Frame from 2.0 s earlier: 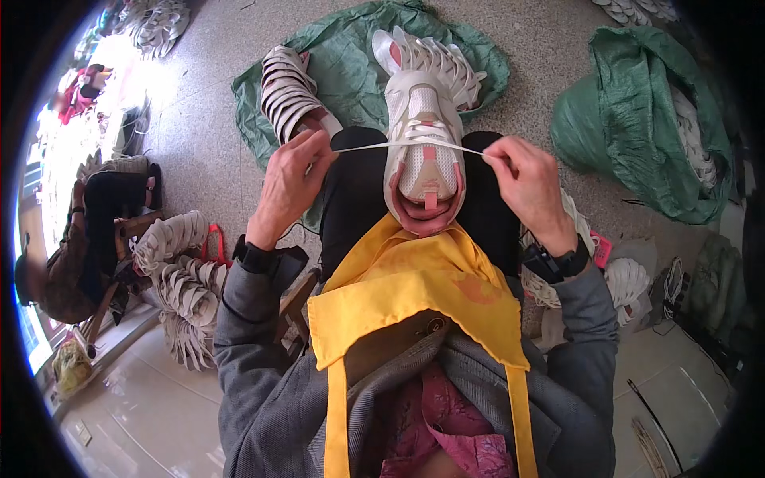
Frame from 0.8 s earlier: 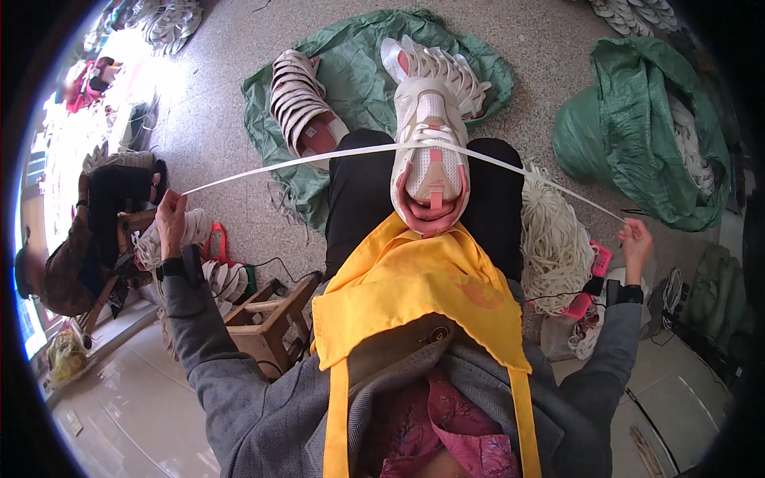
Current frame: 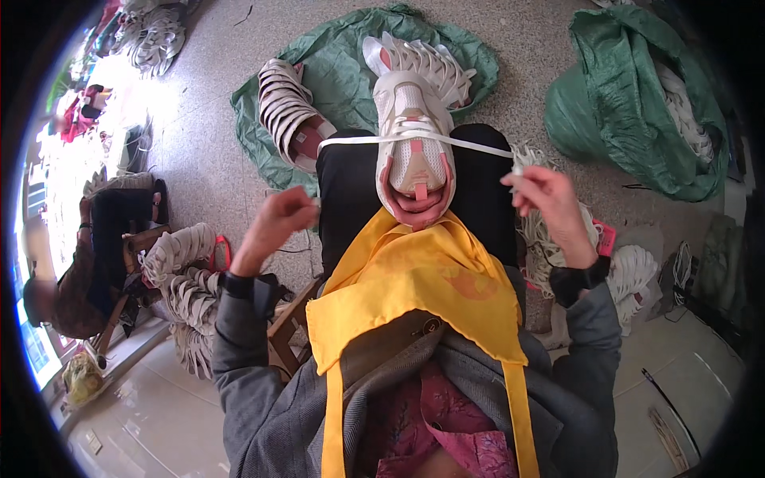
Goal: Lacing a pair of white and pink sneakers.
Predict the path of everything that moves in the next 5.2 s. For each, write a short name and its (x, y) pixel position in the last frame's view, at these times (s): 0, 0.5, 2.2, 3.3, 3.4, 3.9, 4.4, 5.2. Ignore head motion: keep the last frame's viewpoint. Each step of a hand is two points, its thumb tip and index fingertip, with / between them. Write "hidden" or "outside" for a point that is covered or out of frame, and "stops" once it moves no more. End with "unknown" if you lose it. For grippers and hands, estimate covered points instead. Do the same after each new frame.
left hand: (314, 210)/(309, 215) (362, 160)/(361, 158) (385, 139)/(378, 139) (393, 141)/(388, 139) (393, 139)/(386, 140) (387, 142)/(377, 136) (397, 156)/(385, 139) (396, 154)/(389, 139)
right hand: (514, 180)/(509, 179) (453, 134)/(452, 124) (449, 137)/(453, 134) (447, 137)/(451, 131) (446, 136)/(452, 131) (443, 149)/(451, 134) (454, 145)/(449, 130) (453, 141)/(451, 136)

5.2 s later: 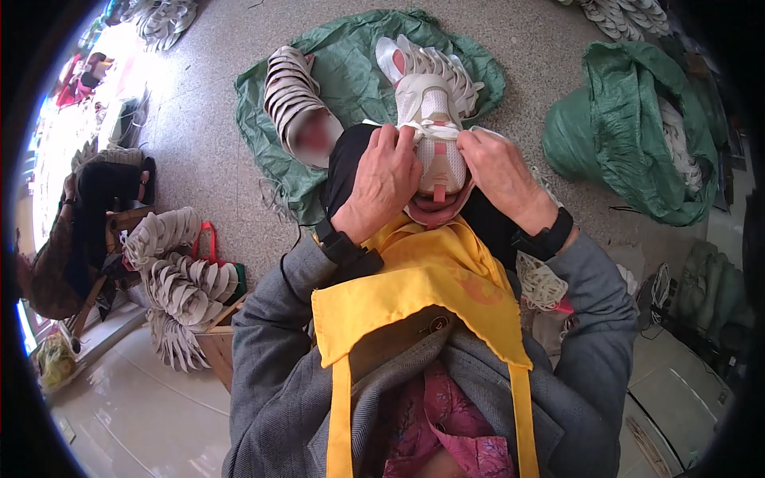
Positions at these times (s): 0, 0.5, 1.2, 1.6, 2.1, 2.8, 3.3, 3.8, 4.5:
white shoelace: (435, 131) (426, 130) (415, 127) (415, 125) (425, 127) (433, 145) (433, 144) (413, 145) (433, 151)
left hand: (413, 154)/(408, 139) (412, 157)/(407, 140) (408, 151)/(405, 141) (405, 147)/(403, 139) (463, 166)/(465, 141) (270, 133)/(275, 144) (365, 149)/(360, 143) (403, 158)/(394, 158) (414, 145)/(409, 141)
right hand: (468, 149)/(467, 144) (452, 166)/(449, 155) (419, 147)/(421, 140) (441, 149)/(447, 151) (463, 114)/(463, 127) (596, 176)/(595, 189) (527, 158)/(523, 156) (424, 135)/(427, 131) (432, 129)/(436, 135)

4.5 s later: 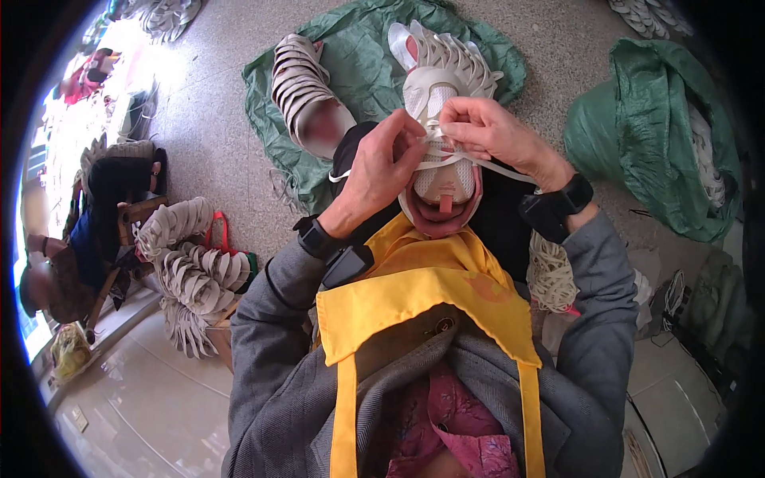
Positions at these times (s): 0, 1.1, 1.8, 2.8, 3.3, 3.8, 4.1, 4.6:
left hand: (422, 146)/(416, 141) (422, 151)/(414, 139) (423, 167)/(405, 161) (343, 180)/(327, 174) (340, 181)/(324, 175) (344, 151)/(330, 149) (341, 161)/(326, 158) (362, 175)/(357, 168)
right hand: (441, 130)/(446, 136) (517, 178)/(524, 181) (473, 130)/(468, 117) (484, 165)/(486, 156) (485, 172)/(490, 165) (462, 147)/(470, 140) (487, 160)/(494, 158) (540, 123)/(541, 117)

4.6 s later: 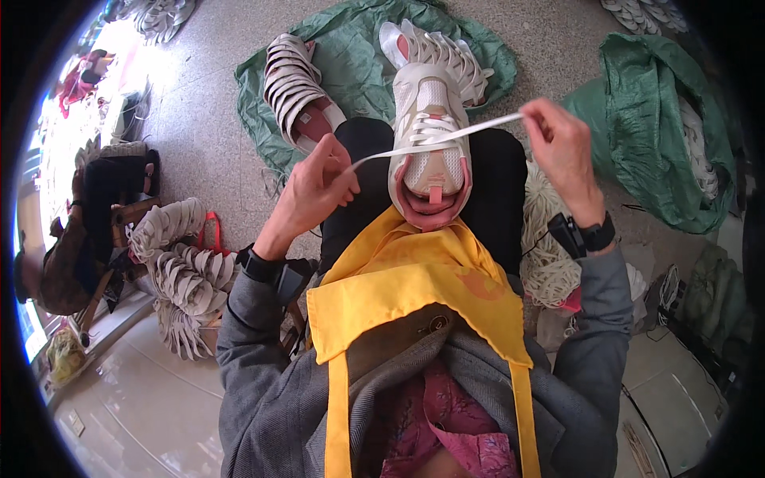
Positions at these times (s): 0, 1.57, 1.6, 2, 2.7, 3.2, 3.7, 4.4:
white shoelace: (433, 142) (446, 154) (447, 154) (442, 150) (441, 140) (439, 134) stops
left hand: (352, 171)/(347, 165) (387, 154)/(384, 156) (391, 153)/(388, 156) (425, 162)/(415, 154) (430, 145)/(416, 136) stops
right hand: (528, 116)/(529, 110) (539, 161)/(557, 179) (545, 158)/(563, 179) (477, 164)/(472, 141) (462, 152)/(467, 150) (464, 152)/(469, 154) (454, 155)/(461, 154) (456, 153)/(460, 151)

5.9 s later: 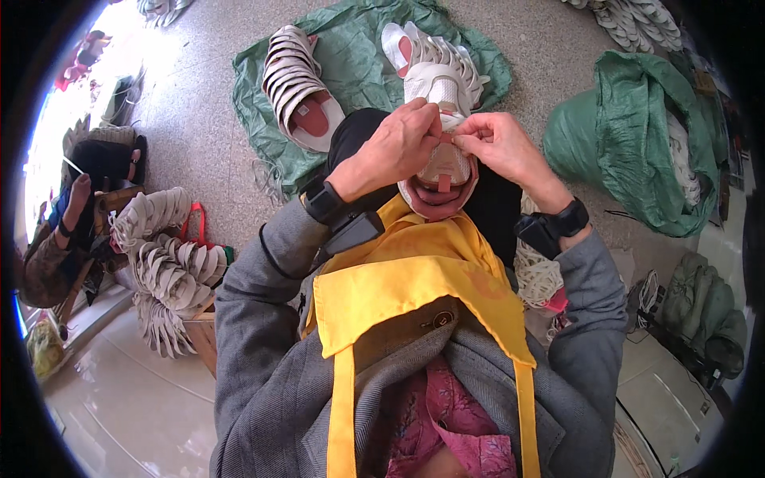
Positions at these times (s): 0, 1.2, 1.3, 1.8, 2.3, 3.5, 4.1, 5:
white shoelace: (448, 124) (426, 135) (430, 134) (469, 140) (445, 124) (445, 127) (440, 126) (448, 125)
left hand: (433, 135)/(433, 128) (250, 153)/(244, 150) (293, 139)/(287, 132) (455, 139)/(459, 129) (384, 94)/(378, 94) (430, 157)/(430, 148) (421, 143)/(415, 137) (435, 142)/(431, 134)
right hand: (456, 137)/(456, 138) (458, 125)/(461, 120) (460, 130)/(459, 124) (492, 147)/(497, 141) (535, 158)/(533, 150) (448, 162)/(454, 154) (457, 185)/(454, 177) (456, 182)/(456, 178)

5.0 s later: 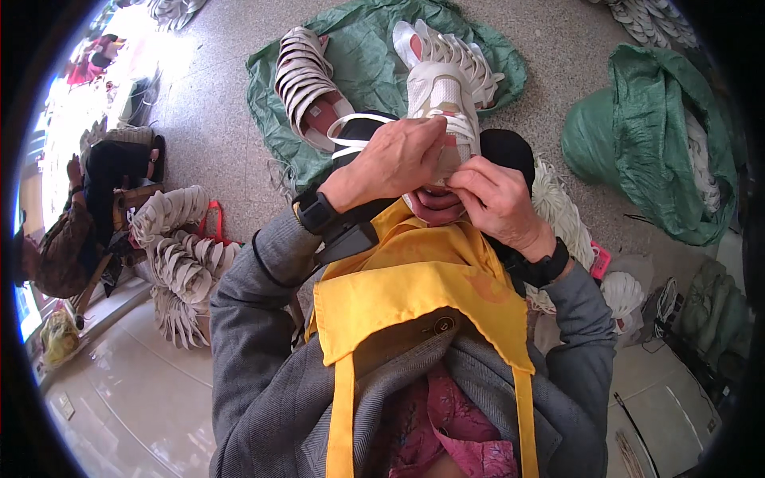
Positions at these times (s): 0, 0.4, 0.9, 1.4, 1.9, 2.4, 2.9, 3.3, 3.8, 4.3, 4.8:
left hand: (438, 144)/(434, 136) (442, 140)/(441, 129) (441, 136)/(438, 130) (441, 134)/(436, 129) (443, 131)/(442, 124) (423, 130)/(418, 125) (374, 90)/(367, 93) (431, 134)/(430, 119) (402, 144)/(393, 139) (382, 141)/(371, 137) (265, 136)/(258, 135)
right hand: (459, 185)/(458, 181) (468, 143)/(468, 136) (464, 142)/(463, 136) (462, 143)/(462, 137) (460, 141)/(462, 135) (503, 136)/(504, 140) (568, 110)/(557, 115) (676, 195)/(672, 191) (495, 159)/(497, 134) (519, 152)/(519, 146) (597, 180)/(596, 173)

